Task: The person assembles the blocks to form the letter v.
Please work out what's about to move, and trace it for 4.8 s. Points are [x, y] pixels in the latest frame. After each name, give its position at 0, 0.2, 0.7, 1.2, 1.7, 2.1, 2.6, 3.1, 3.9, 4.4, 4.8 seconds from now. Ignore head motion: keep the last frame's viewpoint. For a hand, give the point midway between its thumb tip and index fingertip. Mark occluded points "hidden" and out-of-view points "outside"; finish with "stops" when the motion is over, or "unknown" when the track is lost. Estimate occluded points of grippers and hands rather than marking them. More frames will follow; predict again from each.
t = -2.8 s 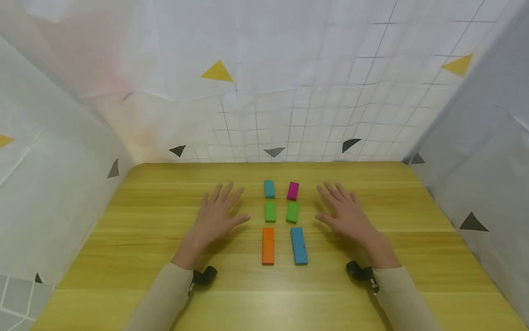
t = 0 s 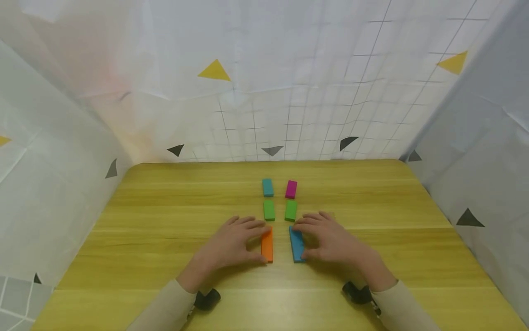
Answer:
left hand: [275, 244] [275, 246] [275, 247] [277, 247] [282, 250] [283, 250] [283, 254] [283, 256] stops

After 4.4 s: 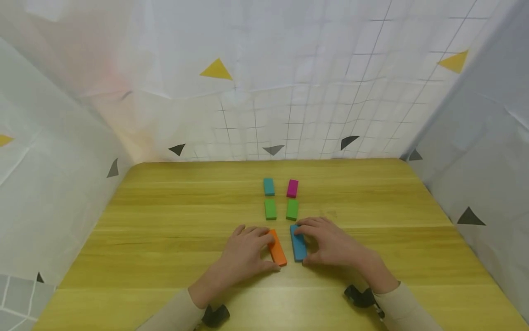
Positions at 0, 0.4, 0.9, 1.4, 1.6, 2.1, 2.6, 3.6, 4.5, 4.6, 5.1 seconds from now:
right hand: [303, 248] [301, 246] [301, 247] [302, 250] [301, 252] [300, 252] [300, 253] [300, 252] [301, 250] [301, 250] [302, 236]

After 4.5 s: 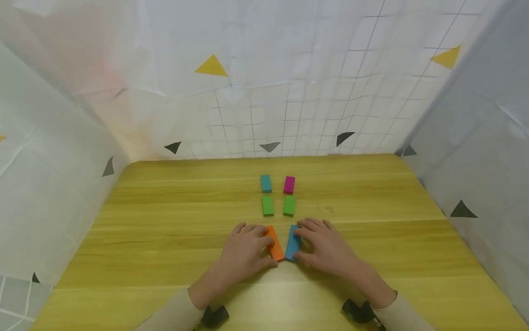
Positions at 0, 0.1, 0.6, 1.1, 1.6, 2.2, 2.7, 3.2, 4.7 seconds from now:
left hand: [281, 255] [282, 255] [289, 257] [293, 262] [298, 266] stops
right hand: [298, 246] [298, 246] [300, 232] [299, 221] [299, 212] [298, 208] stops

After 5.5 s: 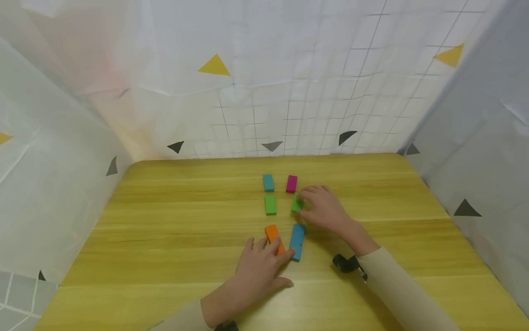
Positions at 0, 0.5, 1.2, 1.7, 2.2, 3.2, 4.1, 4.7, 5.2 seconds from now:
short green block: [298, 203] [300, 204] [303, 209] [302, 212] stops
right hand: [303, 208] [306, 209] [308, 214] [307, 216] stops

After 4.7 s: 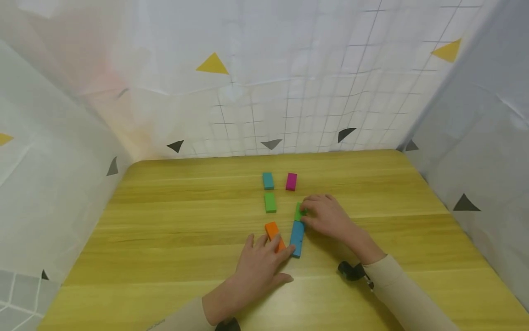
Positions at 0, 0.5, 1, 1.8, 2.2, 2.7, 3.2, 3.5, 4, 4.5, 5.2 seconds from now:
right hand: [306, 216] [306, 215] [306, 211] [302, 200] [302, 194] [300, 189] [300, 186] stops

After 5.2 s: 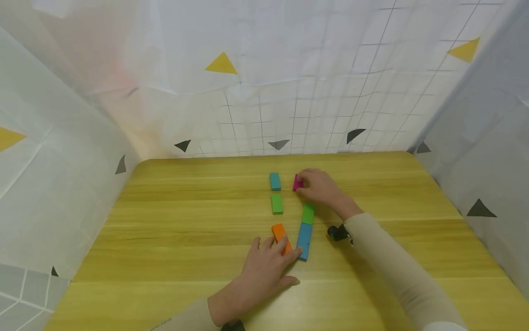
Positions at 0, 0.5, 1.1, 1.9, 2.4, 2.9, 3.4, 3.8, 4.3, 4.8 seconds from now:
short magenta block: [298, 183] [299, 183] [299, 182] [302, 184] [306, 184] [308, 186] [309, 188] [311, 190] stops
right hand: [304, 188] [304, 187] [304, 187] [307, 187] [311, 188] [313, 190] [314, 193] [315, 195] stops

